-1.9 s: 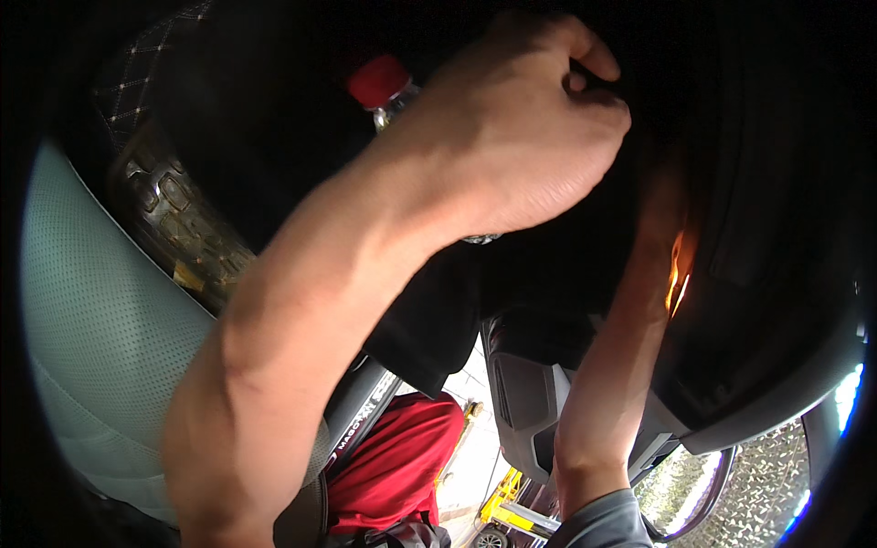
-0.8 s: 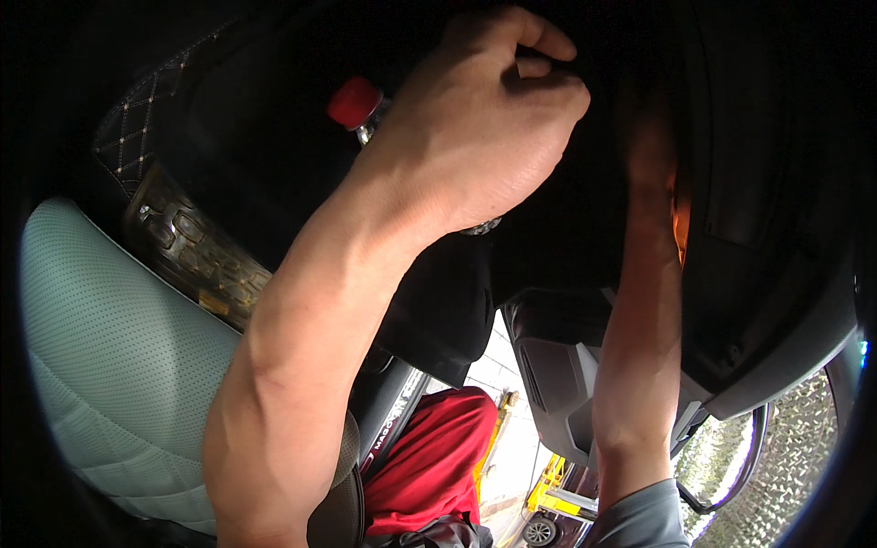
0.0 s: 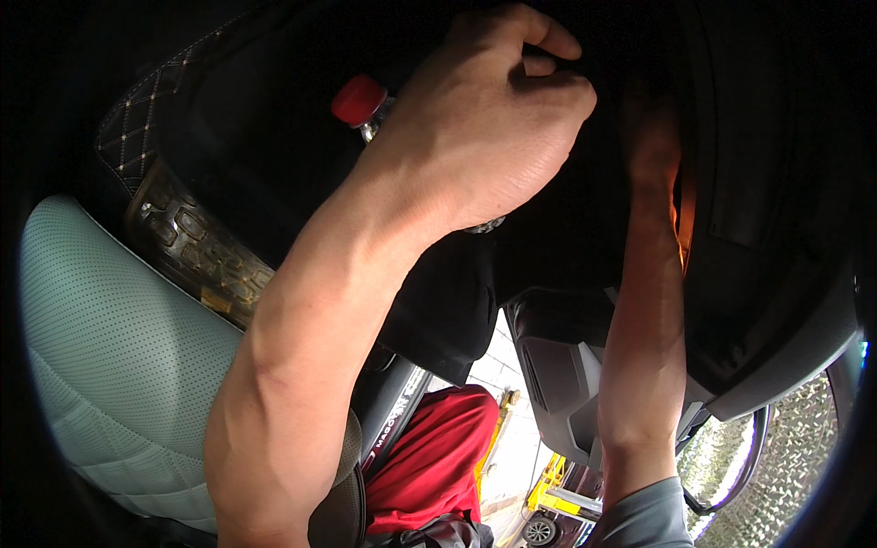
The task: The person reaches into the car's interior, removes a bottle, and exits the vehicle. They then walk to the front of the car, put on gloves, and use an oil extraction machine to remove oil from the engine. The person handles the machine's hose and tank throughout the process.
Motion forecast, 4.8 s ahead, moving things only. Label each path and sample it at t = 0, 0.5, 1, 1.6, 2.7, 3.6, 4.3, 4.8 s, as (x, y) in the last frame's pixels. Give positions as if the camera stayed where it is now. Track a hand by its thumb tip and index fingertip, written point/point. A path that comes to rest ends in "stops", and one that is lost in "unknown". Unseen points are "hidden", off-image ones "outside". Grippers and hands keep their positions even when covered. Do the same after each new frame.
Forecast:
left hand: (648, 151)/(603, 87) (586, 80)/(566, 36) (569, 93)/(560, 47) (576, 105)/(555, 55) (579, 117)/(563, 66) (584, 125)/(574, 70) stops
right hand: (626, 107)/(637, 81) (628, 108)/(638, 84) (626, 101)/(635, 76) (631, 118)/(634, 86) (642, 131)/(647, 108) (640, 123)/(648, 98) (640, 113)/(648, 87) (636, 124)/(642, 92)

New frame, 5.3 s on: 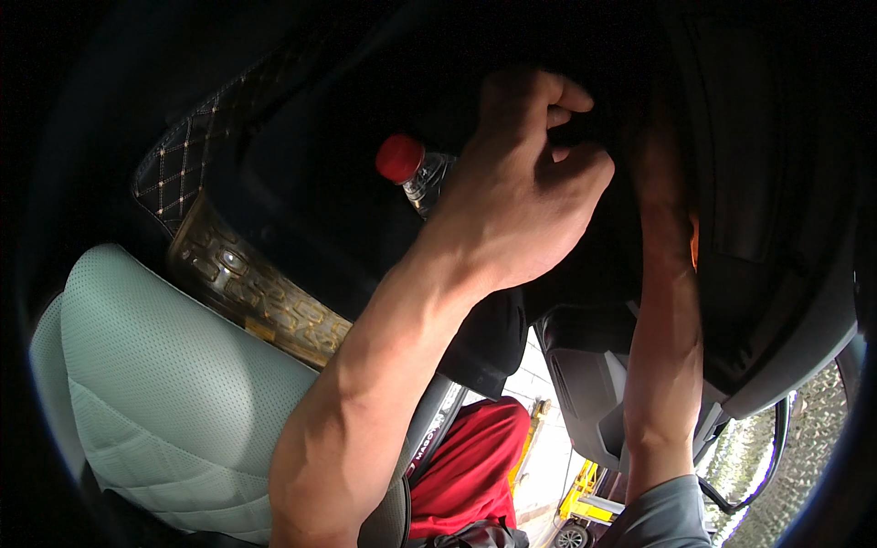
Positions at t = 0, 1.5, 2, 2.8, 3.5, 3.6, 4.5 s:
black glove box: (359, 219) (359, 219) (359, 219) (359, 219) (359, 219) (359, 219) (415, 190)
left hand: (588, 160)/(577, 104) (586, 176)/(598, 154) (585, 196)/(591, 119) (564, 169)/(573, 113) (546, 126)/(545, 57) (543, 119)/(546, 56) (683, 130)/(588, 55)
right hand: (631, 134)/(632, 99) (591, 64)/(613, 49) (553, 44)/(573, 32) (525, 34)/(544, 26) (580, 197)/(597, 148) (585, 295)/(617, 264) (590, 374)/(560, 376)

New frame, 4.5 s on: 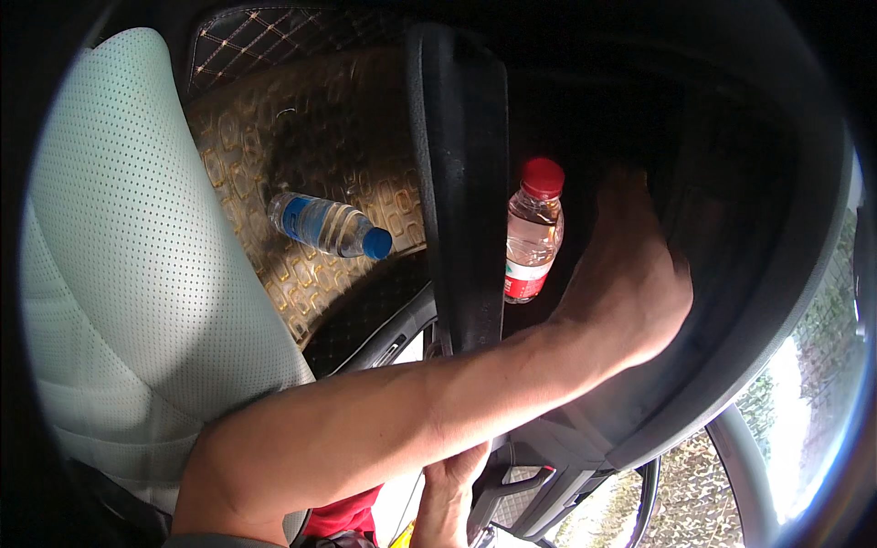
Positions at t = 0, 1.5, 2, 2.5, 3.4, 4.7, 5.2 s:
black glove box: (466, 205) (479, 296) (435, 340) (452, 290) (488, 301) (423, 227) (423, 227)
water bottle with blue cap: (329, 226) hidden hidden hidden hidden (215, 29) (377, 414)
left hand: (658, 251)/(620, 177) (627, 15)/(617, 47) unknown
right hand: (495, 413)/(469, 408) (480, 382)/(444, 362) (475, 375)/(435, 353) (460, 376)/(415, 349) (511, 391)/(451, 364) (399, 388)/(375, 386) (361, 442)/(409, 404)

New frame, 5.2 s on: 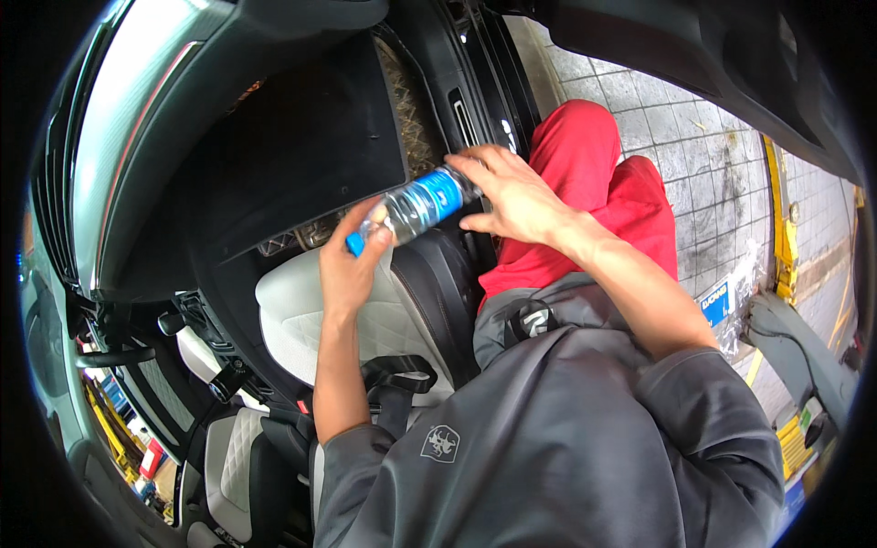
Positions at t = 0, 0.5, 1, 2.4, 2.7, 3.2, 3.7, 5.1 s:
black glove box: (295, 158) (295, 158) (304, 164) (280, 147) (292, 147) (310, 162) (242, 116) hidden
water bottle with blue cap: (415, 207) (250, 170) (242, 127) (242, 127) (242, 127) (242, 127) hidden hidden
left hand: (386, 226)/(373, 204) (202, 286)/(207, 270) (308, 215)/(293, 197) (345, 207)/(341, 194) (417, 201)/(408, 182) (375, 200)/(383, 188) (199, 182)/(194, 177) (791, 243)/(768, 219)
right hand: (468, 218)/(451, 155) (279, 175)/(265, 143) (415, 261)/(415, 253) (451, 232)/(451, 235) (462, 222)/(460, 224) (475, 207)/(472, 210) (500, 198)/(495, 202) (753, 329)/(741, 327)

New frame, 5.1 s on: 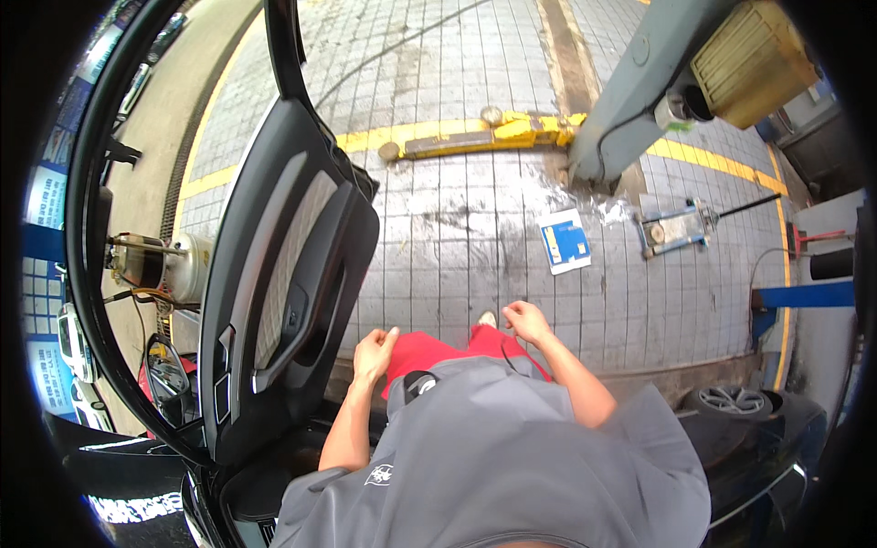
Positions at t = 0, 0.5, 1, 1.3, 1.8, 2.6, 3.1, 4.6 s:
black car door: (281, 281) (284, 255) (249, 276) (257, 277) (292, 298) (392, 422) outside outside
left hand: (396, 331)/(387, 343) (373, 110)/(358, 99) (317, 123)/(309, 123) (323, 124)/(314, 126) (370, 141)/(351, 148) (534, 383)/(549, 383) (377, 322)/(389, 331) (205, 203)/(216, 208)
right hand: (505, 309)/(507, 314) (526, 275)/(524, 281) (549, 169)/(548, 176) (479, 125)/(480, 132) (436, 129)/(440, 135) (432, 156)/(438, 158) (390, 127)/(397, 130) (219, 151)/(226, 145)

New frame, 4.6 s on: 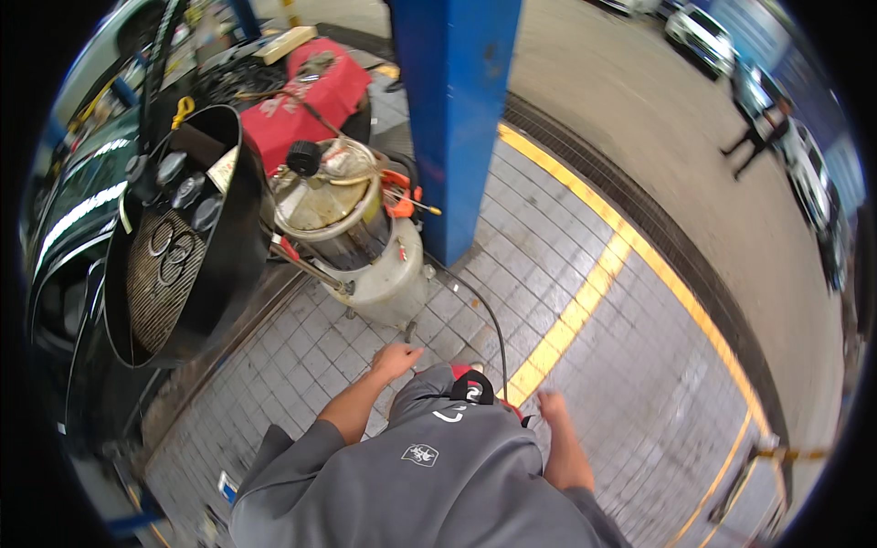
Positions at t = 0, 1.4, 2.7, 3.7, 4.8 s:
pair of gray work gloves: (315, 66) (315, 66) (312, 64) (289, 49) (299, 50)
left hand: (422, 351)/(409, 358) (528, 237)/(527, 245) (454, 127)/(457, 130) (302, 71)/(294, 77) (276, 95)/(272, 119)
right hand: (537, 391)/(539, 403) (515, 120)/(515, 126) (329, 77)/(322, 82) (305, 64)/(299, 66) (324, 60)/(317, 60)

